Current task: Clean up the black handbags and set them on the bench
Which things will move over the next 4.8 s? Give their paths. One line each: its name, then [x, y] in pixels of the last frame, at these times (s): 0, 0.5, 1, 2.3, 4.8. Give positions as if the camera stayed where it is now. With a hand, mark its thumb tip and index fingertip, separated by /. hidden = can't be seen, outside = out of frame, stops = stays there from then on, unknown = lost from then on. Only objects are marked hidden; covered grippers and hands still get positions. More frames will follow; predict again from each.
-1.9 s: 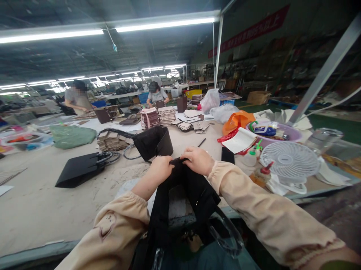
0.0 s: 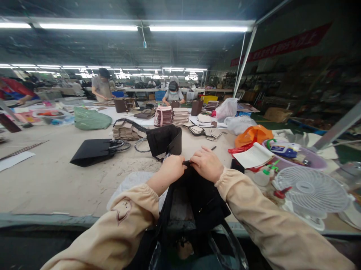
black handbag with gold clasp: [193, 201] [194, 201] [195, 201] [190, 202] [86, 185]
left hand: [185, 166]/[182, 166] [185, 166]/[181, 166] [187, 166]/[183, 168] [187, 162]/[185, 168] [76, 259]/[71, 235]
right hand: [193, 163]/[193, 164] [191, 161]/[191, 163] [192, 162]/[193, 163] [192, 162]/[193, 163] [107, 238]/[108, 211]

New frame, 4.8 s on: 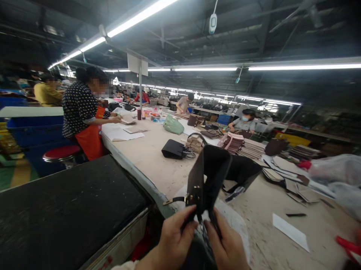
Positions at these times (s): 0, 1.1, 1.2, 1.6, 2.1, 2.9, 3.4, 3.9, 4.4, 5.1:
black handbag with gold clasp: [244, 173] [239, 169] [240, 168] [291, 210] outside [278, 249] [275, 254] [266, 246] [266, 249] [272, 250]
left hand: [192, 224]/[194, 207] [190, 201]/[188, 194] [191, 201]/[189, 193] [220, 204]/[214, 189] [240, 233]/[220, 218] [246, 215]/[239, 185] [242, 218]/[247, 203] [248, 212]/[244, 186] [258, 207]/[256, 204] [266, 208]/[256, 205]
right hand: [207, 227]/[206, 206] [246, 185]/[242, 188] [253, 186]/[247, 189] [320, 227]/[304, 224] outside outside outside/[334, 266] outside/[310, 240] [271, 216]/[264, 200] [276, 211]/[276, 206]

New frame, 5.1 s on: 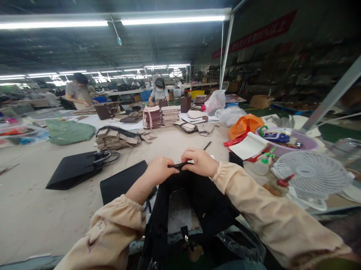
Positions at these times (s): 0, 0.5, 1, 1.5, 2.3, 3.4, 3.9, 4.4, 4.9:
left hand: [178, 170]/[172, 173] [178, 170]/[172, 173] [177, 171]/[170, 173] [179, 171]/[177, 168] [179, 167]/[176, 169] [179, 166]/[175, 171] [178, 164]/[174, 170] [179, 166]/[175, 169] [177, 167]/[180, 169]
right hand: [184, 168]/[182, 163] [180, 168]/[178, 167] [180, 165]/[181, 166] [180, 164]/[182, 165] [182, 164]/[182, 164] [183, 167]/[182, 165] [183, 165]/[183, 165] [183, 165]/[183, 165] [192, 168]/[186, 166]

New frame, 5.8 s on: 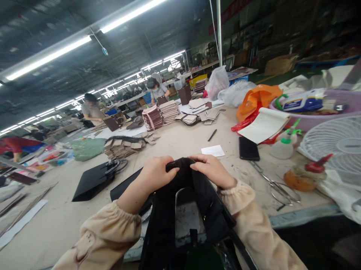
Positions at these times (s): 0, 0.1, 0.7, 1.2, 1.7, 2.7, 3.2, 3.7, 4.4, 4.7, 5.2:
black handbag with gold clasp: [188, 210] [189, 209] [186, 209] [184, 211] [185, 211] [182, 211] [183, 210] [184, 209] [182, 211] [181, 212] [179, 209]
left hand: [176, 168]/[173, 170] [176, 167]/[173, 171] [169, 165]/[170, 164] [171, 166]/[169, 167] [172, 165]/[171, 168] [168, 165]/[167, 167] [175, 171]/[173, 161] [175, 165]/[172, 171] [167, 167]/[168, 163] [171, 168]/[169, 169] [171, 165]/[168, 171]

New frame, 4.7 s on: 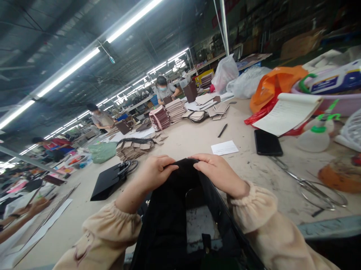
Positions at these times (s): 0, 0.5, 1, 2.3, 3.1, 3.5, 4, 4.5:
black handbag with gold clasp: [190, 215] [188, 212] [188, 217] [186, 216] [186, 216] [185, 217] [185, 216] [181, 216]
left hand: [177, 167]/[176, 168] [177, 164]/[174, 171] [165, 155]/[172, 166] [171, 169]/[172, 164] [174, 163]/[176, 166] [175, 169]/[174, 169] [176, 167]/[173, 173] [175, 165]/[176, 168]

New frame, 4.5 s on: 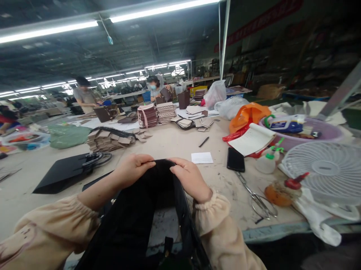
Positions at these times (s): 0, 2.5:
black handbag with gold clasp: [99, 183] [96, 205]
black handbag with gold clasp: [149, 216] [160, 218]
left hand: [155, 164]/[155, 167] [112, 269]/[117, 244]
right hand: [173, 167]/[162, 161] outside/[194, 250]

